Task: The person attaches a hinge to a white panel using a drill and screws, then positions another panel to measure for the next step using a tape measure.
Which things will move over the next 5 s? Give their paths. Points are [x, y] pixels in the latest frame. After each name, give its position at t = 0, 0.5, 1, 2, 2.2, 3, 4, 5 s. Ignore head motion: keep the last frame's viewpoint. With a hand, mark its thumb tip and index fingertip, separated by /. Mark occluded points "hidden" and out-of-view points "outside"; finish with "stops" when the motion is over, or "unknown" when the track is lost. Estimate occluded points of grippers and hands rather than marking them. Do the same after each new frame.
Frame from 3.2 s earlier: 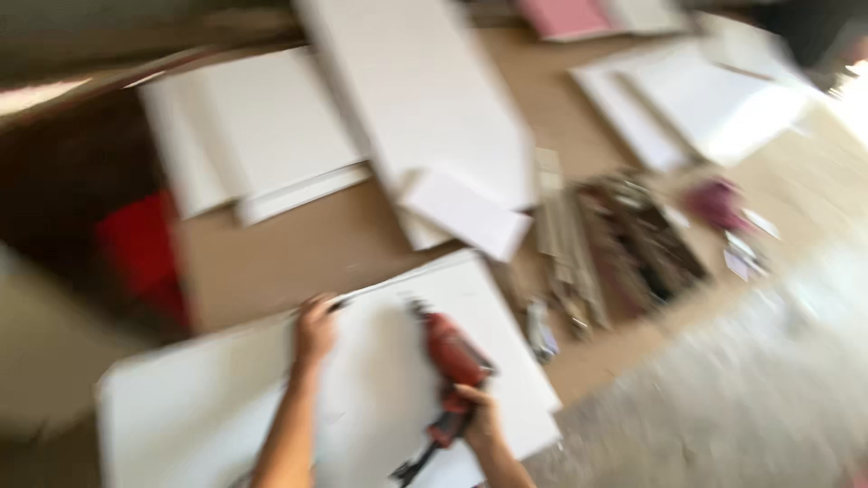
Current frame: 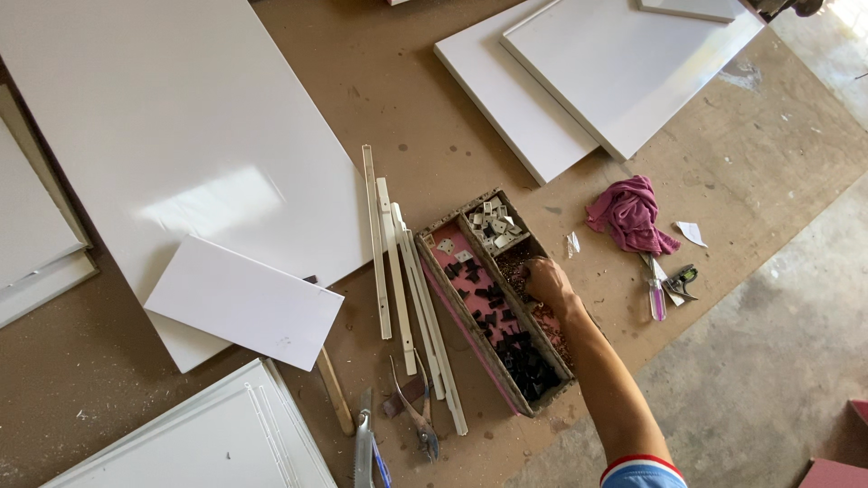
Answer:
small screw: hidden hidden hidden outside [112, 486] outside [70, 442] hidden
right hand: [529, 282]/[523, 278] [513, 282]/[524, 278] [460, 293]/[453, 289] outside/[109, 483] outside/[115, 483] outside outside outside

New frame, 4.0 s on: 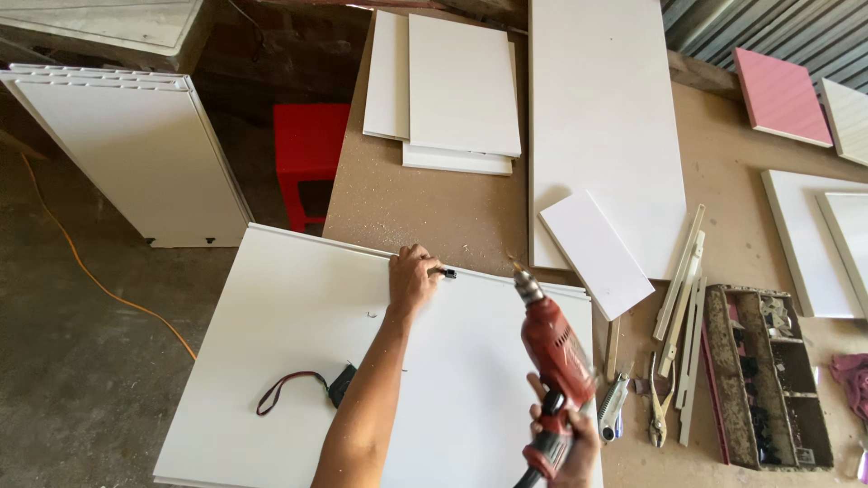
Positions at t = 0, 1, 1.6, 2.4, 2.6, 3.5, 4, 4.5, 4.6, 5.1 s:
red and black power drill: [559, 363] [496, 261] [486, 259] [484, 256] [487, 255] [478, 248] stops
right hand: [569, 417]/[549, 380] [497, 306]/[511, 249] [484, 300]/[500, 246] [486, 290]/[501, 241] [486, 290]/[503, 241] [475, 281]/[489, 237] [477, 294]/[477, 241] [484, 291]/[486, 236] [482, 292]/[483, 235] [489, 298]/[486, 242]

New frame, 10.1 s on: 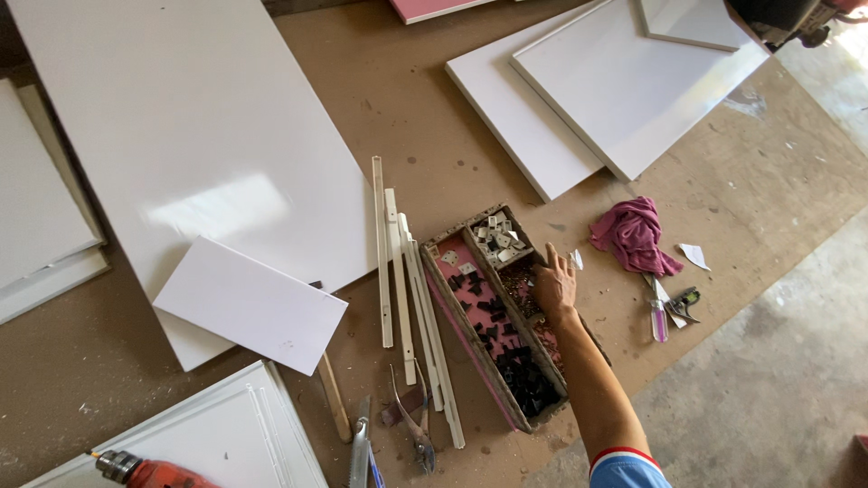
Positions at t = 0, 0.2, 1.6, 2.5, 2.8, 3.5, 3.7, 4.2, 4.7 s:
small screw: hidden hidden [131, 431] hidden hidden hidden hidden [178, 397] [97, 470]
right hand: [534, 283]/[531, 273] [520, 278]/[517, 269] [111, 422]/[116, 413] [93, 454]/[108, 439] [104, 439]/[124, 429] [91, 487]/[90, 484] [98, 414]/[83, 423] [179, 398]/[171, 411] [100, 453]/[114, 462]

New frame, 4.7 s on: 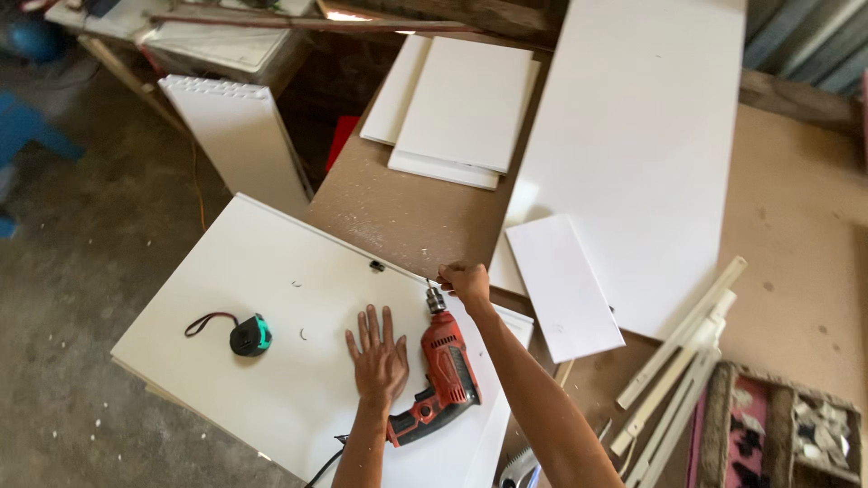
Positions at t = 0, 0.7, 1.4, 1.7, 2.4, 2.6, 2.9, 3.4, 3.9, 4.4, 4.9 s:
silver utility knife: [519, 469] [519, 469] [519, 469] [519, 469] [519, 469] [519, 469] [519, 469] [519, 469] [554, 448] [468, 435] [235, 430]
small black plastic hinge piece: hidden hidden hidden hidden hidden hidden hidden [490, 407] [385, 374] [308, 324] [246, 335]
left hand: [406, 344]/[387, 312] [403, 342]/[387, 314] [406, 340]/[391, 312] [415, 342]/[402, 308] [405, 334]/[387, 305] [402, 338]/[382, 308] [448, 363]/[441, 351] [489, 420]/[499, 405] [378, 382]/[391, 352] [307, 341]/[317, 315] [249, 355]/[246, 335]
right hand: [440, 273]/[441, 284] [417, 274]/[419, 279] [433, 281]/[425, 284] [450, 284]/[447, 275] [753, 465]/[744, 471] [734, 455]/[749, 446] [748, 428]/[745, 436] [536, 459]/[576, 436] [551, 434]/[570, 429] [498, 407]/[466, 406] [241, 383]/[258, 319]

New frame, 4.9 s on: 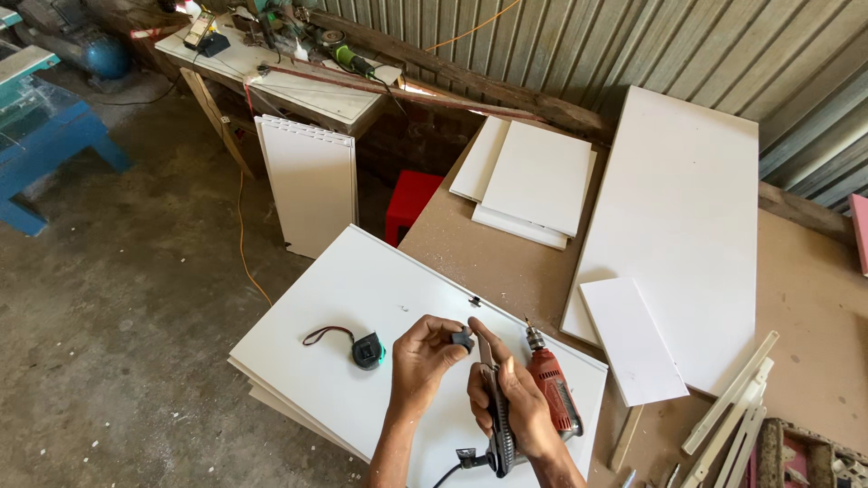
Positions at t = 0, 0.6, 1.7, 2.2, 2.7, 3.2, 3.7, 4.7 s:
silver utility knife: [496, 407] [496, 406] [488, 380] [487, 377] [496, 374] [542, 357] [530, 386] [498, 378]
small black plastic hinge piece: [462, 339] [468, 335] [474, 341] [475, 351] [486, 353] [480, 345] [500, 344] [487, 332]
left hand: [468, 355]/[459, 339] [471, 343]/[468, 334] [472, 348]/[479, 341] [472, 359]/[477, 351] [483, 362]/[492, 350] [472, 356]/[485, 347] [500, 361]/[498, 338] [478, 337]/[490, 329]
right hand: [507, 369]/[473, 326] [502, 367]/[475, 322] [492, 379]/[486, 336] [493, 375]/[481, 348] [505, 366]/[491, 350] [549, 336]/[536, 325] [508, 365]/[509, 365] [505, 370]/[498, 319]

